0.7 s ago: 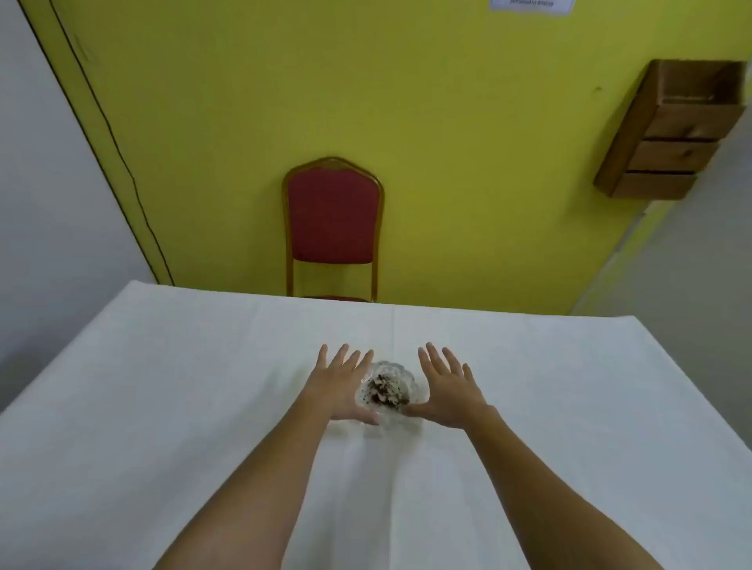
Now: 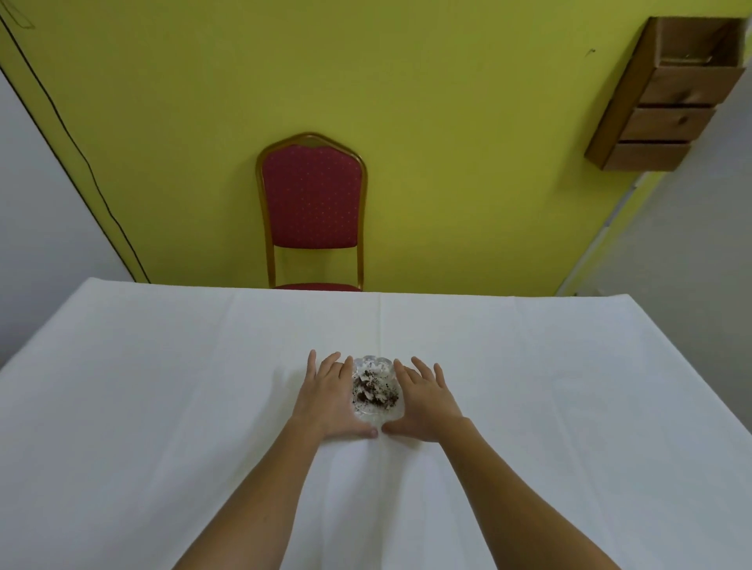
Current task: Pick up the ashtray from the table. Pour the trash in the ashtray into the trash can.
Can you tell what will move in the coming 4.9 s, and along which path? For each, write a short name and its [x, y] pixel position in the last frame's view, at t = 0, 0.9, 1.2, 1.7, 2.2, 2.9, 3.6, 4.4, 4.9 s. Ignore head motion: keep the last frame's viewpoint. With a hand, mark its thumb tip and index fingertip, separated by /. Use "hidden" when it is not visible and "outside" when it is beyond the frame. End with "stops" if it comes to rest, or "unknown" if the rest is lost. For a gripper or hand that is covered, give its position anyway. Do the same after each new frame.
clear glass ashtray: [376, 389] [482, 405] [680, 522] outside outside outside outside outside outside
left hand: [381, 430]/[348, 353] [469, 458]/[450, 349] outside/[639, 429] outside outside outside outside outside outside
right hand: [378, 423]/[396, 354] [480, 449]/[515, 367] outside/[742, 489] outside outside outside outside outside outside

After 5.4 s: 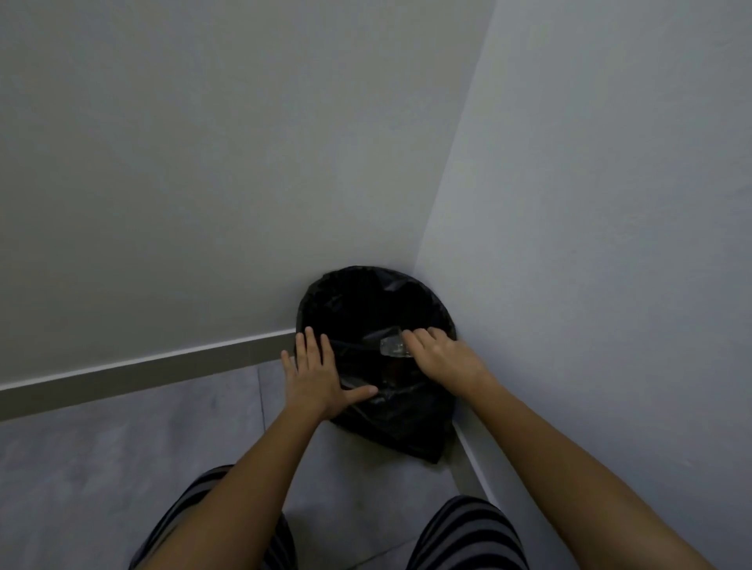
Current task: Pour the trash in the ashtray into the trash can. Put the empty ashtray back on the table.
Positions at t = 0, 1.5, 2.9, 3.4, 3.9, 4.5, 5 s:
clear glass ashtray: [397, 346] [405, 336] [385, 191] hidden hidden hidden hidden
left hand: [375, 388]/[321, 332] [377, 384]/[326, 327] [384, 253]/[340, 177] unknown
right hand: [425, 350]/[417, 340] [432, 335]/[421, 323] [395, 231]/[409, 131] unknown

